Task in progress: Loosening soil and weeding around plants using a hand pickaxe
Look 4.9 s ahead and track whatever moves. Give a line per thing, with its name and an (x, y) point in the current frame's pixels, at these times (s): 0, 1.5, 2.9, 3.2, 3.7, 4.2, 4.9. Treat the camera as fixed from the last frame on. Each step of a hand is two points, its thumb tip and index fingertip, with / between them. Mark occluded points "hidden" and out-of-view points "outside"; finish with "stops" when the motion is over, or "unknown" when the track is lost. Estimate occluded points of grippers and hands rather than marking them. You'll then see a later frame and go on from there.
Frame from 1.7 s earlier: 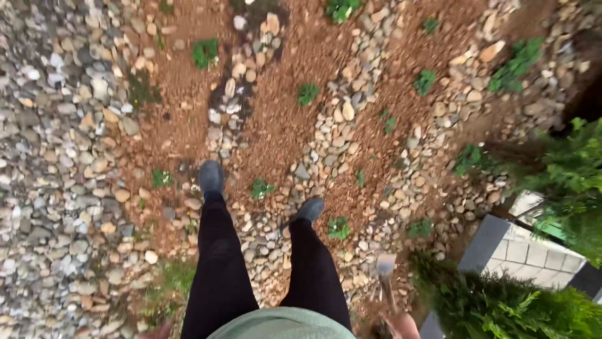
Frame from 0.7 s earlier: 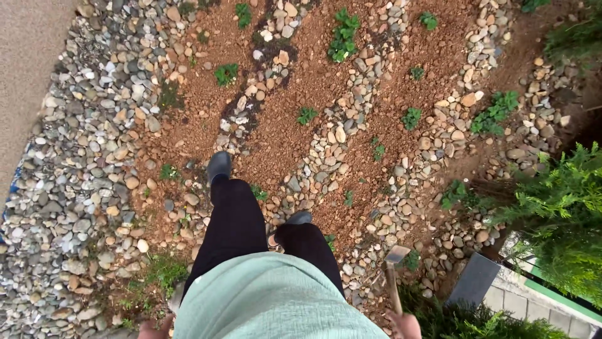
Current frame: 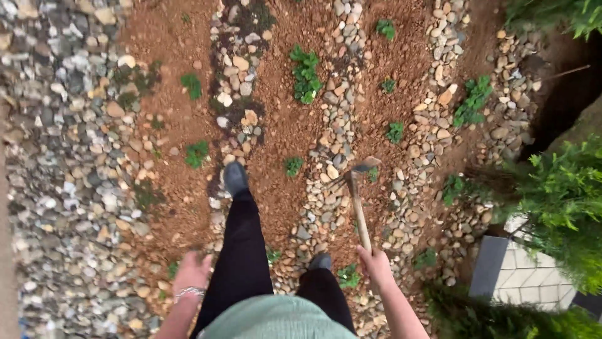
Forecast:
hand pickaxe with wooden handle: (357, 202) (294, 100) (286, 89) (299, 129) (217, 172) (120, 216) (39, 141)
left hand: (210, 257)/(200, 255) (260, 209)/(258, 202) (259, 200)/(259, 196) (276, 184)/(287, 200) (231, 213)/(220, 227) (150, 263)/(154, 279) (58, 207)/(79, 235)
right hand: (357, 247)/(361, 257) (299, 128)/(303, 135) (292, 122)/(296, 123) (291, 155)/(295, 164) (301, 167)/(301, 172) (384, 220)/(387, 219) (368, 200)/(383, 210)

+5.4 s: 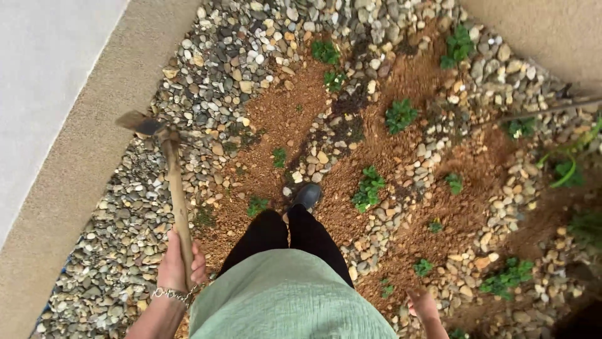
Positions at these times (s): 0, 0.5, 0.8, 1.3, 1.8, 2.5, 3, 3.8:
hand pickaxe with wooden handle: (176, 188) (166, 186) (161, 140) (111, 33) outside outside outside outside
left hand: (171, 229)/(196, 253) (163, 225)/(190, 245) (147, 183)/(172, 212) (66, 75)/(74, 106) (62, 25)/(71, 59) outside outside outside
right hand: (407, 288)/(408, 295) (412, 280)/(411, 286) (388, 270)/(388, 273) (294, 217)/(289, 234) (242, 226)/(242, 231) (268, 197)/(267, 204) (274, 95)/(277, 104) (204, 123)/(201, 132)

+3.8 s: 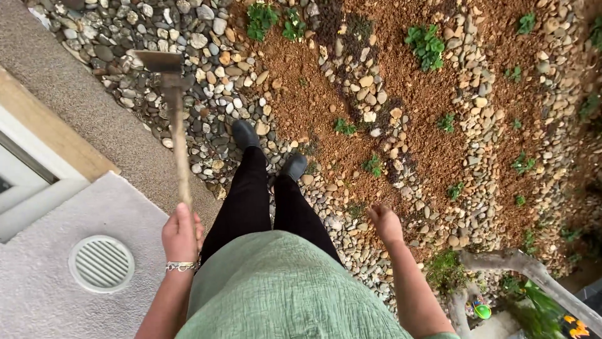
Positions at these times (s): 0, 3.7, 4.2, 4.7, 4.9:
hand pickaxe with wooden handle: (178, 127) (250, 44) (244, 32) (255, 26) (266, 29)
right hand: (367, 213)/(370, 216) (247, 57)/(251, 66) (242, 40)/(242, 49) (255, 34)/(254, 45) (266, 39)/(265, 51)

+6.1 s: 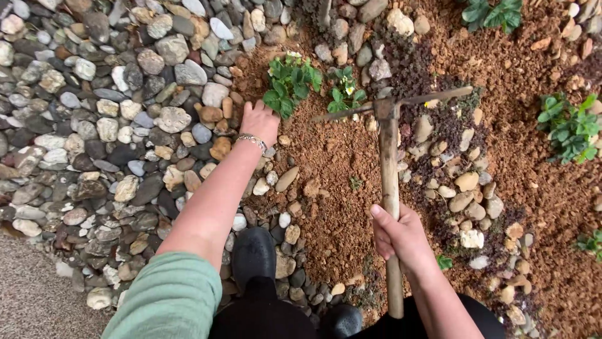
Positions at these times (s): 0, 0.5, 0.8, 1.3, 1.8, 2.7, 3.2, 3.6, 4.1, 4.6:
hand pickaxe with wooden handle: (388, 165) (400, 162) (403, 159) (408, 162) (380, 163) (308, 147) (352, 160) (351, 169) (358, 158) (366, 107)
left hand: (274, 133)/(270, 133) (250, 133)/(255, 126) (283, 140)/(285, 140) (281, 153)/(291, 143) (241, 118)/(241, 113) (285, 167)/(281, 149) (298, 171)/(291, 150) (307, 180)/(303, 160) (299, 186)/(303, 166) (296, 188)/(299, 167)
right hand: (371, 211)/(384, 225) (384, 206)/(387, 218) (386, 201)/(390, 213) (391, 205)/(395, 216) (372, 196)/(372, 209) (300, 174)/(305, 184) (340, 185)/(342, 192) (340, 194)/(342, 202) (340, 179)/(338, 188) (354, 129)/(355, 139)

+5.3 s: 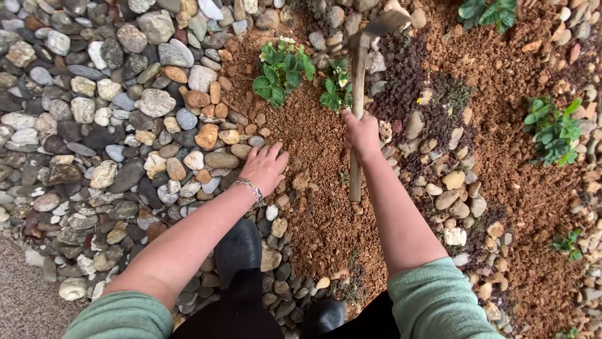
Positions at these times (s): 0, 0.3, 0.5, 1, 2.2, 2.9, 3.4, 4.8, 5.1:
hand pickaxe with wooden handle: (358, 85) (371, 54) (365, 79) (343, 153) (346, 147) (350, 157) (345, 166) (357, 200) (354, 211)
elongated tan stone: (279, 172) (279, 172) (279, 172) (279, 172) (279, 172) (265, 176) (256, 178) (255, 185) (255, 185)
left hand: (282, 177)/(287, 156) (282, 179)/(286, 157) (281, 170)/(283, 155) (272, 194)/(273, 183) (262, 184)/(265, 175) (286, 156)/(289, 157) (255, 186)/(248, 174) (289, 194)/(294, 192) (296, 196)/(304, 192)
right hand: (347, 113)/(345, 121) (346, 81)/(346, 97) (347, 110)/(347, 128) (353, 190)/(354, 191) (352, 188)/(350, 190) (344, 192)/(347, 198) (346, 203)/(343, 206) (355, 226)/(353, 231) (357, 235)/(354, 240)

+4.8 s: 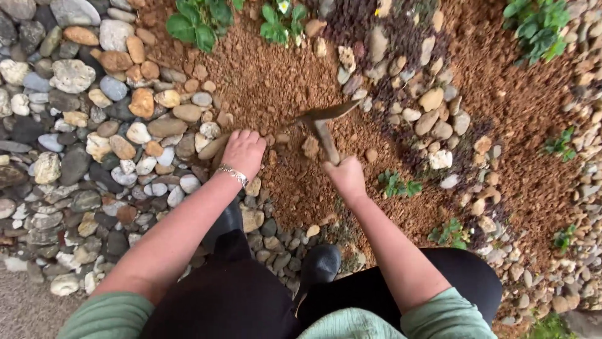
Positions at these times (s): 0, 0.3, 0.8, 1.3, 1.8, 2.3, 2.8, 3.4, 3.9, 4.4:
hand pickaxe with wooden handle: (325, 139) (326, 153) (339, 159) (301, 156) (345, 123) (346, 166) (325, 175) (415, 151) (396, 157) (462, 187)
left hand: (256, 150)/(261, 146) (263, 150)/(272, 144) (264, 149)/(281, 139) (262, 175)/(266, 178) (268, 158)/(280, 156) (291, 178)/(294, 165) (269, 152)/(273, 136) (265, 151)/(263, 150) (284, 156)/(281, 143) (372, 159)/(379, 151)
right hand: (328, 167)/(326, 173) (332, 177)/(330, 182) (344, 181)/(350, 181) (309, 180)/(314, 183) (343, 152)/(344, 155) (340, 195)/(343, 199) (335, 199)/(338, 200) (413, 184)/(418, 186) (390, 186)/(390, 192) (442, 195)/(443, 204)

